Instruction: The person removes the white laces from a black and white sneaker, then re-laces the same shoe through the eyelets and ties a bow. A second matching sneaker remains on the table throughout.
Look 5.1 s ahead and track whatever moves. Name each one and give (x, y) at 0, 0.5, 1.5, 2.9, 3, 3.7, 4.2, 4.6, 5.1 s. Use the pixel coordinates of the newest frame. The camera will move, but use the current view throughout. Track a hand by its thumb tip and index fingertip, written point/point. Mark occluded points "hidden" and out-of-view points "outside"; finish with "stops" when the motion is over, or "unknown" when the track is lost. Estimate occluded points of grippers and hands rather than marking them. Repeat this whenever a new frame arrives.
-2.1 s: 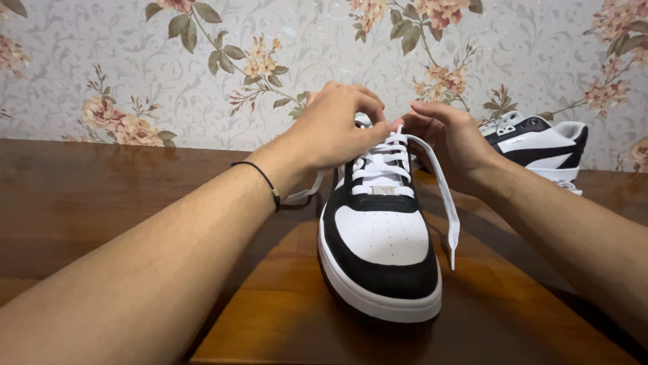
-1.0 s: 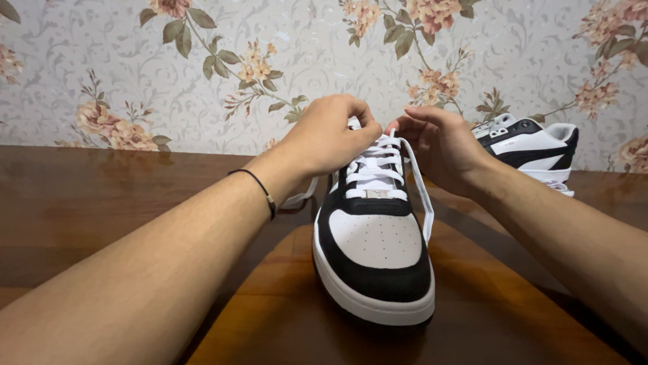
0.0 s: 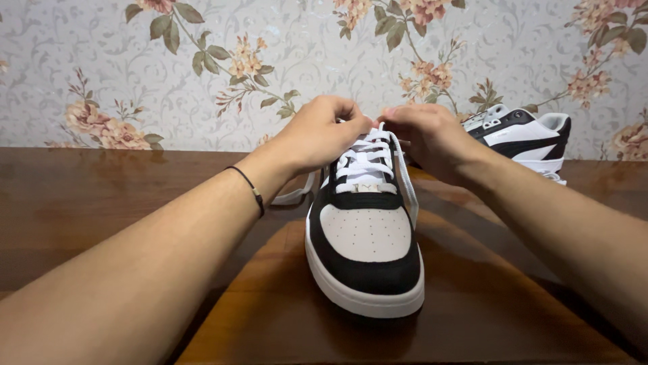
right hand: (392, 110)/(381, 122) (393, 115)/(381, 122) (398, 105)/(380, 128) (395, 111)/(384, 125) (395, 111)/(384, 125) (399, 111)/(388, 121) (394, 110)/(385, 119) (402, 107)/(386, 125) (407, 101)/(390, 133)

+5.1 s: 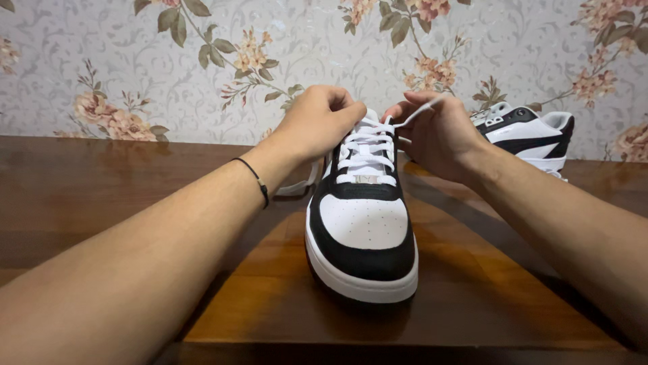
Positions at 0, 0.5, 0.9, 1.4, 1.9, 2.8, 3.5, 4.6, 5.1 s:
left hand: (361, 109)/(353, 121) (368, 116)/(362, 127) (367, 116)/(361, 126) (371, 109)/(359, 120) (291, 75)/(287, 88) (346, 113)/(358, 118) (355, 119)/(362, 127) (365, 124)/(360, 136) (365, 125)/(364, 135)
right hand: (407, 91)/(389, 123) (403, 114)/(386, 114) (401, 128)/(384, 118) (420, 115)/(385, 118) (415, 109)/(387, 118) (372, 114)/(380, 123) (405, 118)/(394, 132) (405, 129)/(396, 147) (383, 110)/(379, 131)

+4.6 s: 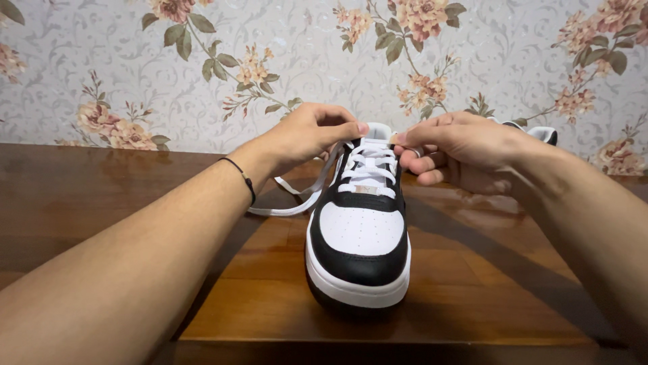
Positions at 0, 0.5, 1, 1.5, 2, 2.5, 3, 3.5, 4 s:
left hand: (364, 129)/(360, 140) (365, 130)/(363, 139) (370, 130)/(362, 141) (367, 130)/(362, 134) (348, 120)/(343, 128) (351, 124)/(340, 146) (365, 123)/(355, 147) (363, 127)/(351, 148) (366, 124)/(347, 150)
right hand: (403, 134)/(394, 151) (382, 116)/(378, 136) (398, 130)/(410, 147) (377, 119)/(383, 154) (376, 128)/(383, 156) (378, 130)/(383, 158) (389, 130)/(390, 154) (392, 128)/(400, 158) (380, 124)/(395, 125)

